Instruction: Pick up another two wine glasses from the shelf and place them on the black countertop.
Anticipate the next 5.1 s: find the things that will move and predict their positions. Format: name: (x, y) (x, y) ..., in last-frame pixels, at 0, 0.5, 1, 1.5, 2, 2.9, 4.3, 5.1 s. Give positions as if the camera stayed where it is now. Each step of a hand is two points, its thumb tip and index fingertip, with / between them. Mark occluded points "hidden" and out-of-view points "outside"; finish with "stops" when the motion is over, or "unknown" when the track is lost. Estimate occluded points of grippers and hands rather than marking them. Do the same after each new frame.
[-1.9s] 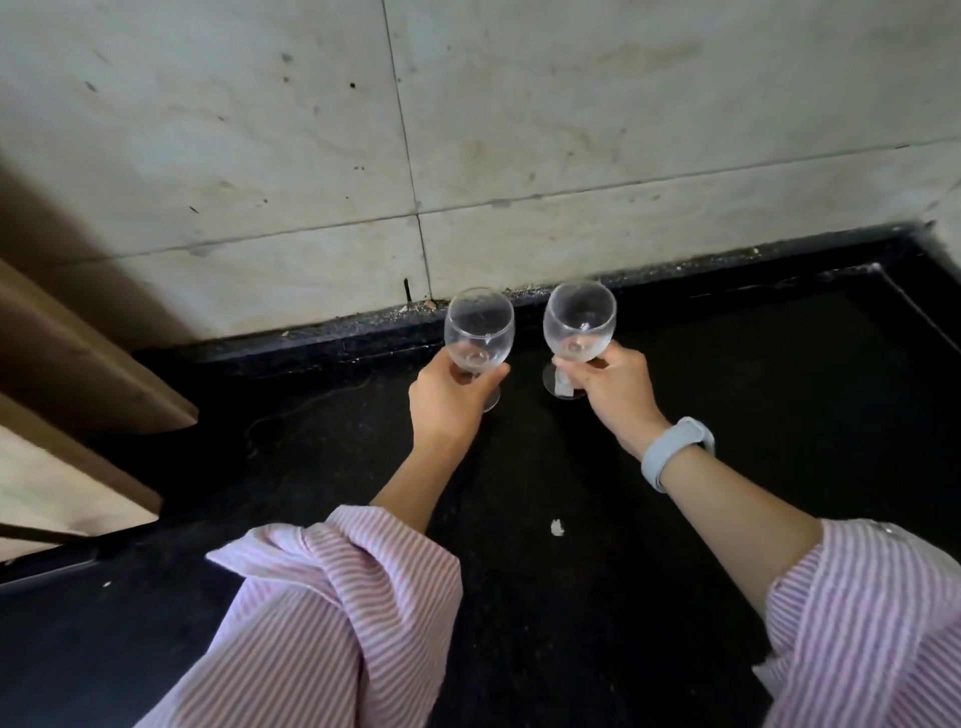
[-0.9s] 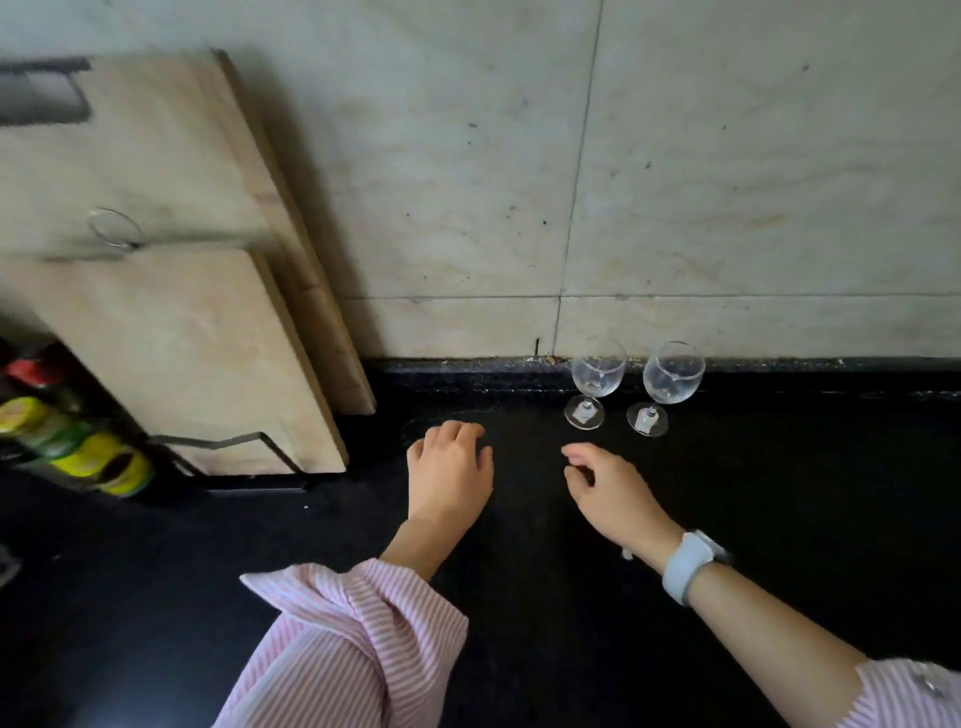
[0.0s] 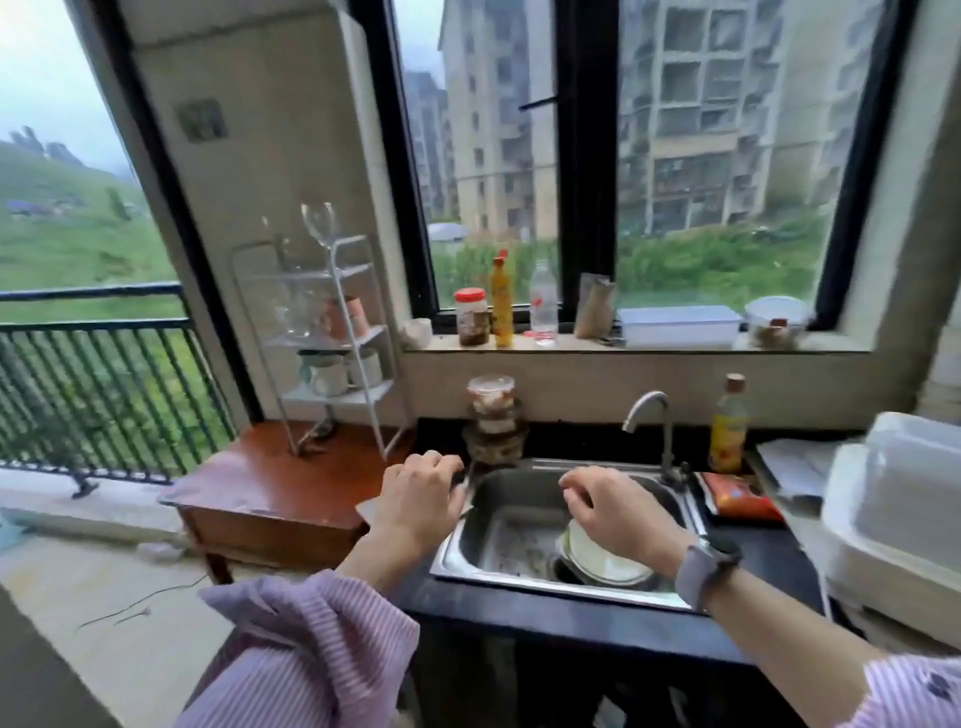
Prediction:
small wine glass: (278, 243) (278, 243) (278, 243) (278, 243) (276, 245) (252, 298) hidden hidden
small wine glass: hidden hidden hidden (285, 232) (301, 236) (248, 292) hidden hidden
left hand: (459, 478)/(455, 461) (164, 403)/(162, 394) (185, 297)/(184, 288) (238, 259)/(232, 246) (264, 249)/(263, 250) (243, 299)/(234, 307) unknown
right hand: (562, 486)/(554, 482) (256, 395)/(256, 396) (242, 291)/(240, 285) (268, 257)/(289, 246) (297, 254)/(317, 249) (253, 303)/(255, 312) unknown

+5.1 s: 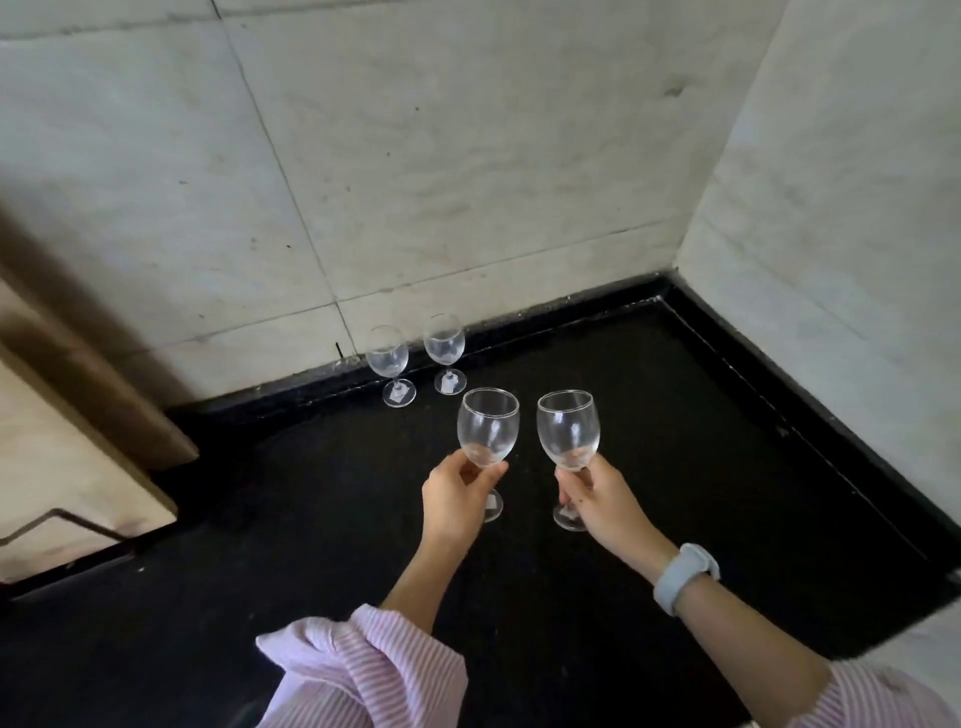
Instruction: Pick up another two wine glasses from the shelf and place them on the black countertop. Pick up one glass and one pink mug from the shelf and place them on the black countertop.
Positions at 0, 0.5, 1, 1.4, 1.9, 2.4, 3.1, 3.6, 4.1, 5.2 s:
small wine glass: (488, 443) (498, 354) (499, 334) stops
small wine glass: (569, 446) (539, 349) (538, 328) stops
left hand: (502, 466)/(496, 475) (510, 369)/(506, 376) (506, 349)/(505, 356) (490, 414)/(483, 399) (53, 686)/(13, 665) unknown
right hand: (556, 474)/(557, 487) (535, 368)/(537, 369) (529, 346)/(529, 351) (527, 407)/(523, 388) (176, 612)/(150, 585) unknown

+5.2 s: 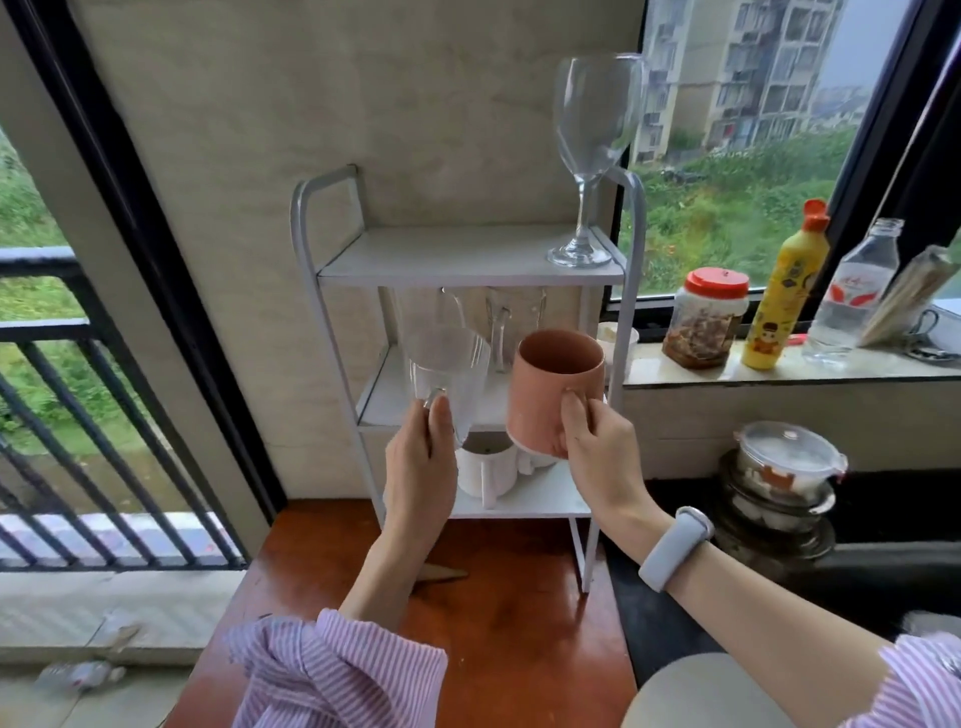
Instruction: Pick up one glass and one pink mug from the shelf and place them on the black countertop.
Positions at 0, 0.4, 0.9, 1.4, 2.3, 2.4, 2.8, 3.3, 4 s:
ribbed clear glass mug: (447, 383) (527, 432) outside hidden hidden hidden hidden hidden hidden
pink mug: (554, 392) (635, 462) outside hidden hidden hidden hidden hidden hidden
left hand: (443, 397)/(454, 437) (552, 480)/(548, 527) outside unknown
right hand: (568, 387)/(563, 428) (695, 487)/(687, 521) unknown

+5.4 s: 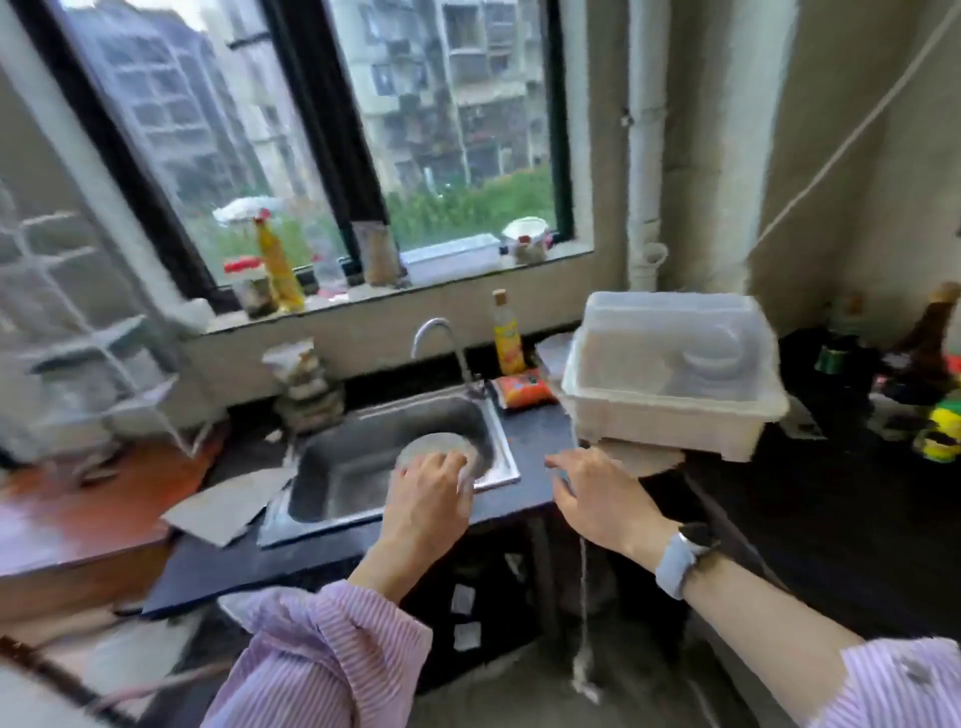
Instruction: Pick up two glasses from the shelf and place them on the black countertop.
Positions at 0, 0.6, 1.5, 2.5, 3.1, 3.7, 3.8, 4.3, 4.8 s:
tall smooth glass mug: hidden outside outside outside outside outside outside (217, 393) (540, 523)
faceted glass mug: hidden hidden outside outside outside outside outside (203, 412) (566, 629)
left hand: (469, 481)/(466, 465) outside outside outside outside outside outside (196, 384)/(183, 405) (553, 506)/(520, 520)
right hand: (551, 470)/(540, 453) outside outside outside outside outside (7, 378)/(0, 392) (239, 416)/(224, 443) (610, 655)/(577, 705)

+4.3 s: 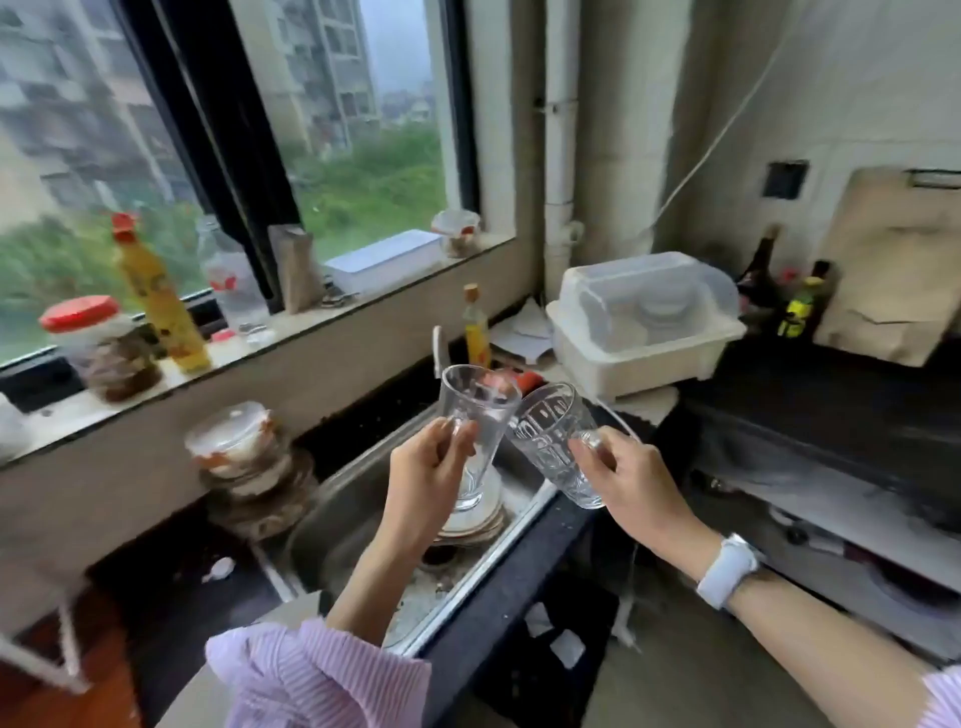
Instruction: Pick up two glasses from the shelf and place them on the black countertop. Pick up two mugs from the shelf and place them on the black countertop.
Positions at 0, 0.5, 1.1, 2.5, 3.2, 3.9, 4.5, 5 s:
tall smooth glass mug: (475, 429) outside outside outside outside outside hidden hidden
faceted glass mug: (560, 444) outside outside outside outside outside hidden hidden
left hand: (476, 419)/(475, 453) outside/(951, 428) outside outside outside outside (690, 546)/(635, 524) outside
right hand: (574, 439)/(612, 472) outside outside outside outside outside (729, 483)/(687, 476) outside

